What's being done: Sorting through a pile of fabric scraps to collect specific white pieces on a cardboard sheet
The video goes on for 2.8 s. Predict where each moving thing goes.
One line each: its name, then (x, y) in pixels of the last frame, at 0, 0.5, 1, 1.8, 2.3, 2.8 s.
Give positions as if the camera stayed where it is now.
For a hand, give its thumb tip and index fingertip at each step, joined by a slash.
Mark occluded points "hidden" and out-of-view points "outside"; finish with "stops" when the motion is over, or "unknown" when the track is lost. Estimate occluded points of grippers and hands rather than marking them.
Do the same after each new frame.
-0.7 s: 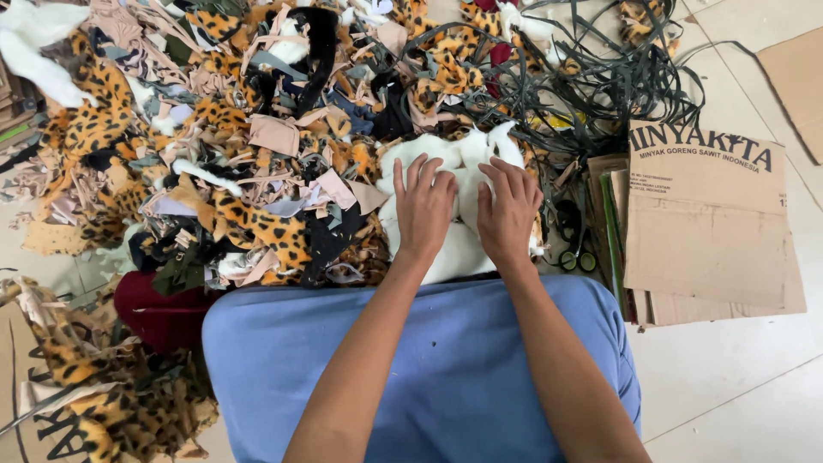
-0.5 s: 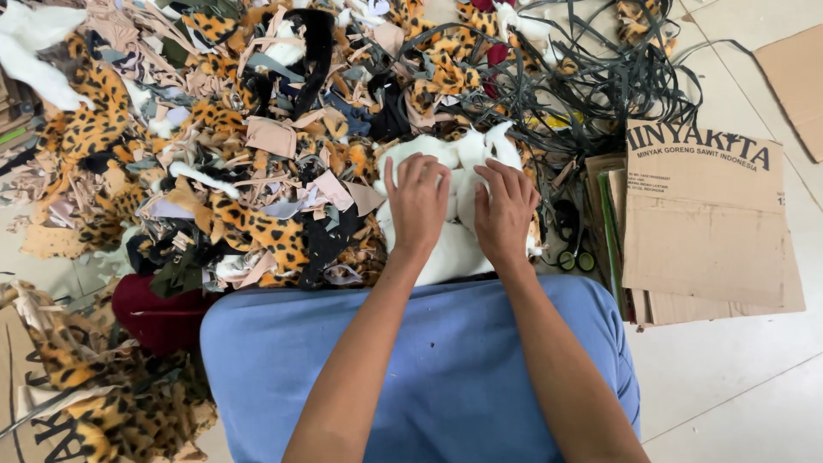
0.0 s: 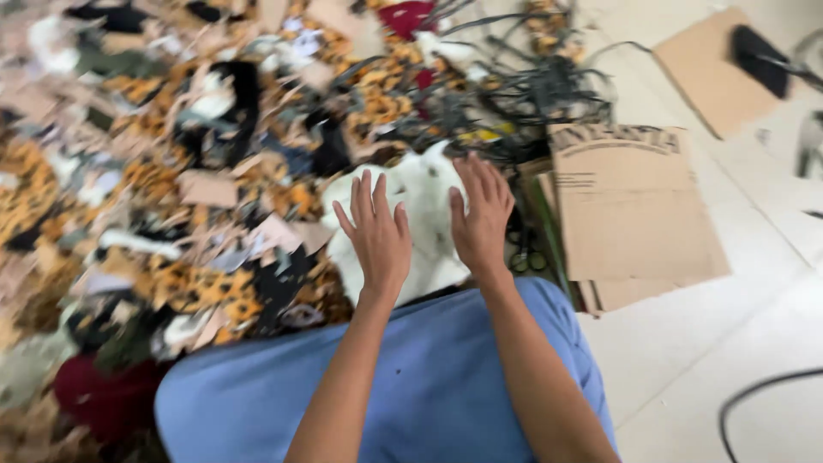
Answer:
brown cardboard sheet printed MINYAKITA: (626, 203) (633, 205) (650, 205) (406, 239) (403, 240) (398, 239)
left hand: (401, 206)/(383, 179) (587, 230)/(564, 206) (594, 225)/(582, 196) (351, 288)/(344, 260) (353, 282)/(336, 258) (335, 250)/(309, 226)
right hand: (455, 193)/(457, 163) (690, 233)/(704, 228) (718, 230)/(723, 224) (486, 240)/(487, 229) (473, 234)/(480, 205) (399, 262)/(399, 214)

